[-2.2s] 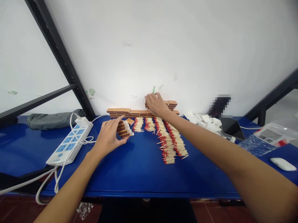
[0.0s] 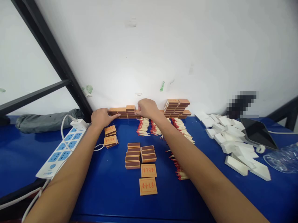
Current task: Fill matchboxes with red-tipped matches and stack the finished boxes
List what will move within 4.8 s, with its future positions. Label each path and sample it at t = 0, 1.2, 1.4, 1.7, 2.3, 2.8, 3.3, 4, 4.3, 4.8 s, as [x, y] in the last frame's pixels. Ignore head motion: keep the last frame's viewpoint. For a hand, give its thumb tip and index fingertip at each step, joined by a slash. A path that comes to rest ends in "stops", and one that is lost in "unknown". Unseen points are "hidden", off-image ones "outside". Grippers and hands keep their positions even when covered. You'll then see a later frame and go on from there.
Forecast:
orange and brown matchbox: [131, 107] [131, 107] [130, 107] [129, 106] [123, 105] [115, 105] [114, 108] stops
left hand: [121, 114]/[109, 116] [120, 113]/[111, 114] [120, 113]/[111, 115] [120, 113]/[111, 115] [119, 111]/[112, 103] [114, 107]/[117, 106] [115, 111]/[109, 107] [117, 118]/[109, 119] stops
right hand: [136, 113]/[139, 110] [132, 111]/[134, 106] [132, 110]/[134, 108] [131, 106]/[132, 107] [125, 108]/[126, 108] [128, 105]/[127, 105] [137, 107]/[141, 107] [138, 115]/[139, 111] [137, 118]/[136, 106] [135, 118]/[135, 106]

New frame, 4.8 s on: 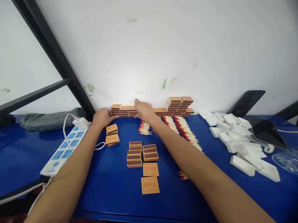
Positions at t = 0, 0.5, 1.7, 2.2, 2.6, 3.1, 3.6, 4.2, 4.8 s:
right hand: [137, 116]/[136, 105] [136, 116]/[136, 105] [134, 116]/[136, 110] [142, 119]/[139, 118] [142, 122]/[140, 121] [135, 125]/[140, 123] [134, 124]/[140, 122] [132, 123]/[137, 123] [131, 121]/[134, 120]

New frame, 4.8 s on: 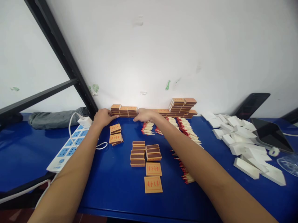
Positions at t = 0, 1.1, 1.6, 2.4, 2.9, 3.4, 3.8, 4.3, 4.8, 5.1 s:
orange and brown matchbox: hidden hidden hidden [145, 111] [146, 109] [129, 107] [124, 108] stops
left hand: [119, 116]/[112, 118] [121, 114]/[112, 119] [122, 115]/[112, 119] [121, 116]/[113, 118] [121, 116]/[113, 118] [122, 114]/[113, 118] [124, 114]/[113, 112] [122, 110]/[113, 113] [120, 110]/[113, 113] [120, 109]/[113, 113]
right hand: [134, 121]/[137, 120] [136, 114]/[137, 114] [136, 118]/[137, 116] [147, 116]/[147, 109] [149, 111]/[147, 109] [132, 107]/[131, 107] [127, 110]/[128, 108] [125, 111]/[127, 109] [126, 108]/[126, 108] [129, 107]/[129, 105]

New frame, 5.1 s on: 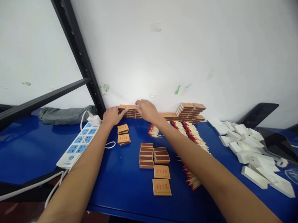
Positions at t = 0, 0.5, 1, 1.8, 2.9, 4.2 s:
orange and brown matchbox: hidden [153, 114] [152, 109] [141, 107] stops
orange and brown matchbox: [152, 118] [152, 118] [152, 118] [151, 116] [153, 108] [124, 105]
left hand: [128, 109]/[120, 113] [128, 110]/[120, 113] [128, 110]/[120, 113] [127, 111]/[120, 113] [127, 111]/[120, 113] [123, 102]/[115, 104]
right hand: [137, 108]/[138, 106] [153, 117]/[154, 114] [153, 111]/[151, 110] [148, 112]/[148, 111] [154, 109]/[153, 109] [152, 119]/[153, 120]

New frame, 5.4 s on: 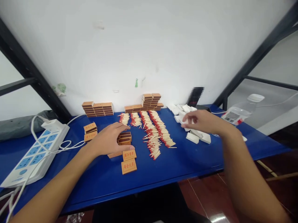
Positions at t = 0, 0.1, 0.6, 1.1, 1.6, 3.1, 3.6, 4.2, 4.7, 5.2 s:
white matchbox inner tray: [193, 138] [192, 138] [169, 125] [146, 139] [154, 150] [151, 144] stops
left hand: [133, 147]/[129, 129] [134, 143]/[130, 129] [134, 135]/[131, 125] [143, 145]/[142, 136] [150, 153]/[148, 145] [147, 149]/[146, 140] stops
right hand: [180, 125]/[182, 124] [192, 135]/[193, 132] [169, 131]/[169, 124] [154, 144]/[149, 138] [160, 159]/[161, 159] [159, 153]/[158, 153] [159, 155]/[158, 156] [158, 155]/[155, 157] stops

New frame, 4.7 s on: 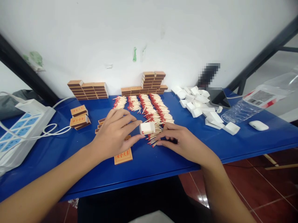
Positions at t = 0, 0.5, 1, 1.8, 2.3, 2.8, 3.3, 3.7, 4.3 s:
white matchbox inner tray: [147, 128] [147, 128] [148, 130] [151, 135] [146, 126] [147, 126] stops
small bunch of red-tipped matches: [154, 142] [154, 142] [154, 143] [152, 135] [146, 126] [147, 127] stops
left hand: [143, 135]/[143, 125] [142, 136]/[142, 125] [143, 137]/[143, 126] [149, 142]/[147, 132] [143, 132]/[140, 123] [144, 133]/[141, 124] stops
right hand: [157, 142]/[153, 143] [158, 141]/[154, 144] [158, 142]/[157, 145] [155, 133]/[153, 134] [157, 141]/[153, 141] [159, 140]/[157, 142] [158, 139]/[153, 140] [158, 140]/[156, 142] [157, 140]/[155, 142]

